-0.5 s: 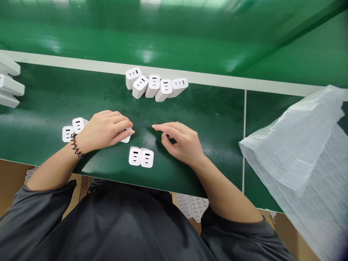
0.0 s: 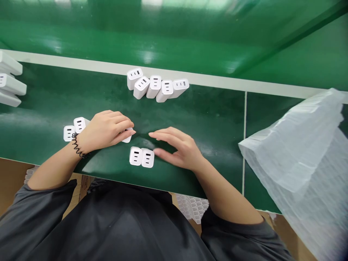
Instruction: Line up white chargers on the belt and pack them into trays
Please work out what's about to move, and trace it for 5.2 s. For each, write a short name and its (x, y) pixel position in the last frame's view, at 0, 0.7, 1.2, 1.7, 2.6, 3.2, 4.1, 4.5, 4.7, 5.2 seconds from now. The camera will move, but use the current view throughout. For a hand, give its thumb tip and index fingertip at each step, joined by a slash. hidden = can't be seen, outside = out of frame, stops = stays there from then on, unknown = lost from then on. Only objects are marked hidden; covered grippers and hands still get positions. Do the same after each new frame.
white three-port charger: (148, 157) (182, 106) (180, 107) (180, 107) (180, 107) (180, 107) (178, 111) (153, 144) stops
white three-port charger: (136, 156) (136, 156) (138, 154) (145, 144) (149, 141) (144, 145) (142, 144) stops
left hand: (134, 131)/(129, 129) (133, 131)/(129, 129) (133, 132)/(128, 129) (134, 132)/(128, 129) (134, 132)/(128, 129) (133, 132)/(129, 129) (133, 133)/(130, 128) (138, 156)/(138, 134) (138, 152)/(140, 134) (139, 153)/(141, 136)
right hand: (153, 151)/(149, 138) (170, 120)/(193, 92) (141, 160)/(132, 148) (148, 149)/(141, 134) (153, 145)/(146, 134) (147, 150)/(141, 136) (172, 118)/(176, 104) (151, 152)/(146, 133) stops

